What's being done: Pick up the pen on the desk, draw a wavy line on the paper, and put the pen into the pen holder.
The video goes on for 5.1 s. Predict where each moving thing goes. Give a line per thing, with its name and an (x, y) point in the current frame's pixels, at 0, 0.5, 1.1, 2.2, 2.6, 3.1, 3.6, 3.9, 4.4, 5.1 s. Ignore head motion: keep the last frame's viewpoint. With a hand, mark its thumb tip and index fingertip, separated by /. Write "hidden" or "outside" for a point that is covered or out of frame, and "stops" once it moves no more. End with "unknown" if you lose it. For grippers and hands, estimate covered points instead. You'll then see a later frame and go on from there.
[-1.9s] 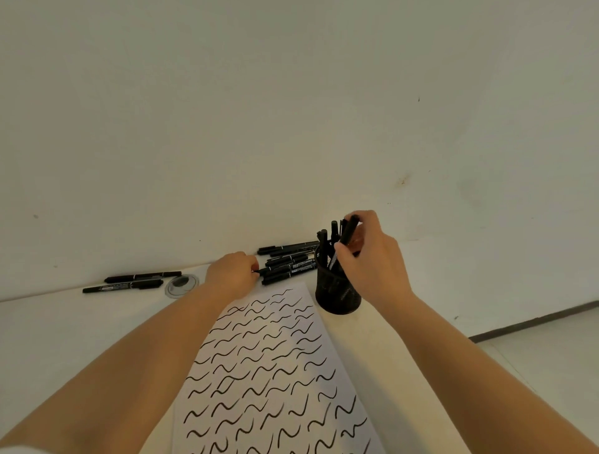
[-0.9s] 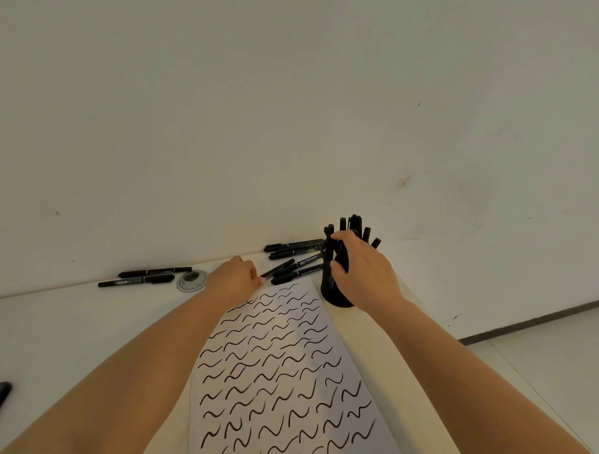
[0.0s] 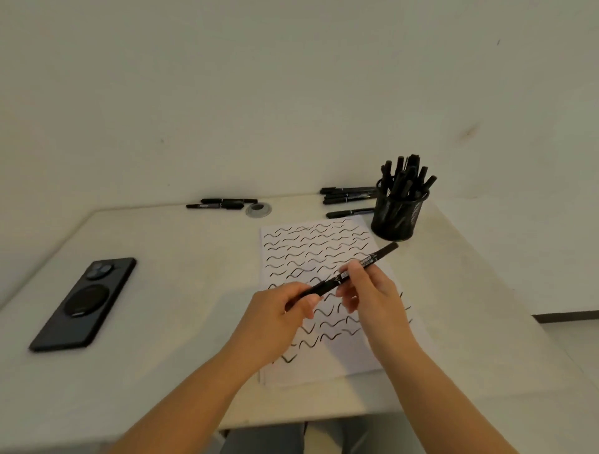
black marker pen: (344, 275) (401, 282) (345, 325) (356, 298) (334, 306) (323, 309) (317, 304) (309, 297) (324, 232) (441, 145)
left hand: (317, 291)/(322, 302) (287, 320)/(289, 352) (280, 314)/(294, 323) (280, 315)/(288, 306) (289, 322)/(294, 312) (288, 318)/(294, 324) (283, 309)/(290, 317) (271, 298)/(274, 300) (305, 203)/(312, 211) (339, 201)/(338, 192)
right hand: (349, 260)/(336, 273) (374, 271)/(369, 290) (315, 330)/(315, 339) (344, 283)/(331, 297) (325, 299)/(319, 306) (300, 307)/(304, 313) (297, 308)/(296, 307) (302, 292)/(299, 298) (335, 247)/(325, 233) (439, 134)/(458, 114)

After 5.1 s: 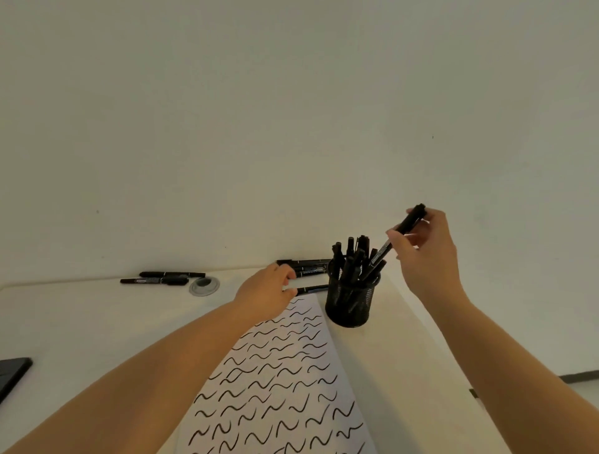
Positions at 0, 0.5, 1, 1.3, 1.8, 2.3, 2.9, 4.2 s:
black marker pen: (393, 240) (379, 265) (364, 268) hidden hidden hidden hidden hidden
black marker pen: (313, 289) (313, 289) (308, 287) (288, 276) (285, 327) outside (329, 449) (339, 427)
left hand: (295, 285)/(295, 273) (299, 287)/(298, 277) (295, 283)/(289, 281) (269, 274)/(263, 274) (251, 357)/(259, 355) outside outside outside
right hand: (390, 229)/(406, 211) (382, 254)/(380, 235) (365, 261)/(361, 261) (362, 266)/(364, 256) (294, 346)/(283, 346) outside (294, 447)/outside (316, 408)/(303, 432)

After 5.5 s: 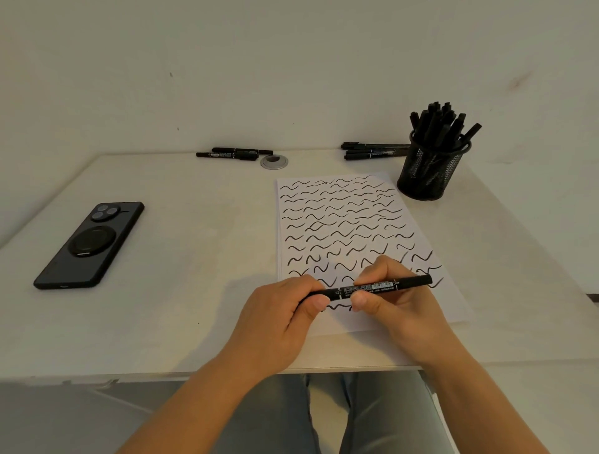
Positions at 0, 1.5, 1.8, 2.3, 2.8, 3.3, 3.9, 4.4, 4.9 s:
black marker pen: (369, 288) (450, 159) (535, 69) (476, 113) hidden hidden hidden hidden hidden
black marker pen: (373, 155) (373, 155) (373, 155) (373, 155) (375, 158) (368, 135) (376, 213) (387, 245) (458, 271)
left hand: (328, 290)/(327, 302) (403, 124)/(402, 122) (376, 138)/(372, 135) (361, 154)/(361, 147) (361, 157)/(357, 155) (342, 139)/(339, 144) (344, 239)/(358, 246) (352, 267)/(350, 265) (347, 271)/(343, 269)
right hand: (351, 298)/(358, 291) (436, 154)/(433, 141) (527, 72)/(572, 14) (467, 119)/(487, 70) (453, 139)/(452, 117) (464, 130)/(471, 104) (367, 205)/(350, 214) (373, 234)/(354, 256) (414, 268)/(420, 275)

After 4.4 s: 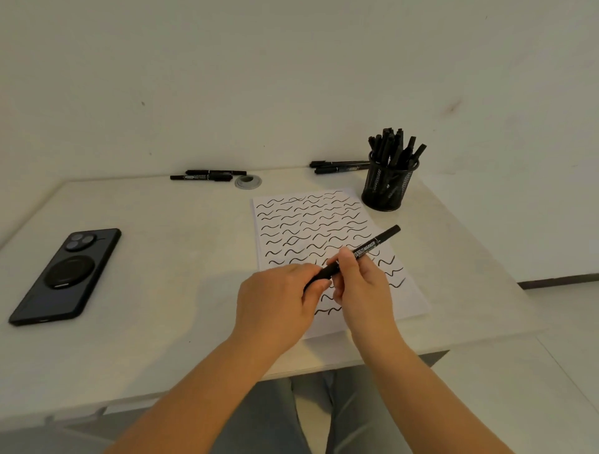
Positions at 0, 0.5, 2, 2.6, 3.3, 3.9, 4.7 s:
black marker pen: (356, 255) (415, 272) (375, 270) (349, 277) (346, 276) (349, 254) (439, 140)
left hand: (328, 276)/(326, 274) (324, 279)/(320, 278) (329, 288)/(328, 279) (316, 286)/(317, 288) (315, 286)/(322, 284) (332, 255)/(329, 249) (318, 173)/(320, 172)
right hand: (344, 246)/(329, 266) (380, 272)/(385, 278) (360, 261)/(361, 271) (325, 276)/(327, 285) (343, 277)/(338, 277) (345, 264)/(343, 251) (432, 140)/(454, 125)

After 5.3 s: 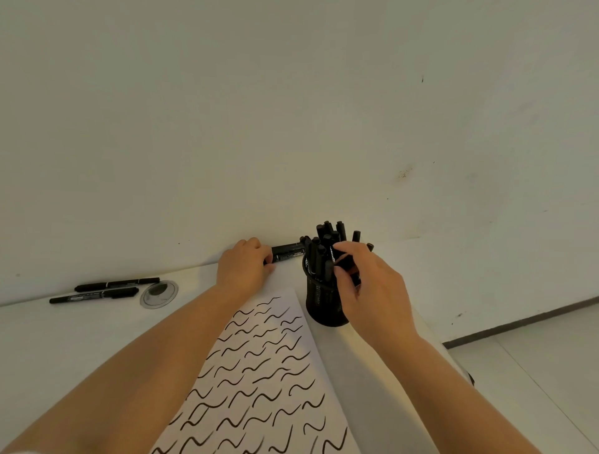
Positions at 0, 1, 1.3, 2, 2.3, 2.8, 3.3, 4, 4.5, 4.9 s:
black marker pen: (285, 255) (234, 293) outside outside outside outside outside outside outside outside
left hand: (273, 259)/(268, 257) (205, 316)/(214, 314) outside outside outside outside outside outside outside outside
right hand: (336, 267)/(332, 244) (276, 344)/(264, 350) (230, 431)/(202, 447) (367, 433)/outside outside outside outside outside outside outside

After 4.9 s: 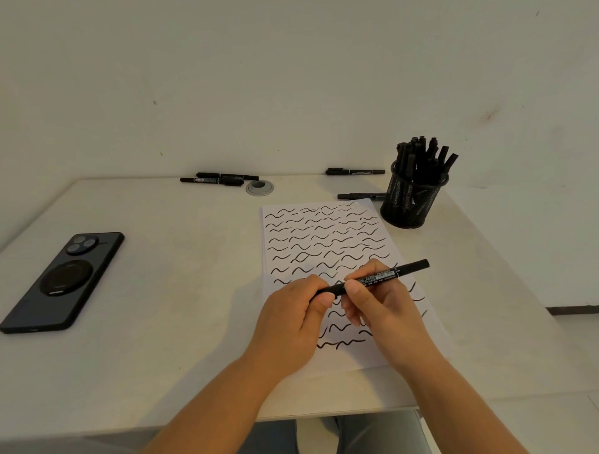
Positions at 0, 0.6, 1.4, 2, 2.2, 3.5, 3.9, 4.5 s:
black marker pen: (373, 279) (363, 277) (426, 201) (461, 149) (447, 158) hidden hidden hidden
thick black marker: (362, 196) (362, 196) (362, 196) (362, 196) (364, 196) (367, 257) (372, 283) (480, 268)
left hand: (333, 291)/(330, 303) (331, 279)/(332, 286) (401, 192)/(405, 173) (350, 191)/(349, 186) (351, 193)/(347, 190) (327, 262)/(331, 256) (334, 296)/(317, 303) (282, 269)/(288, 291)
right hand: (345, 281)/(344, 286) (373, 271)/(389, 242) (418, 195)/(425, 172) (447, 154)/(481, 106) (434, 166)/(452, 126) (342, 237)/(328, 259) (349, 269)/(338, 292) (437, 256)/(432, 263)

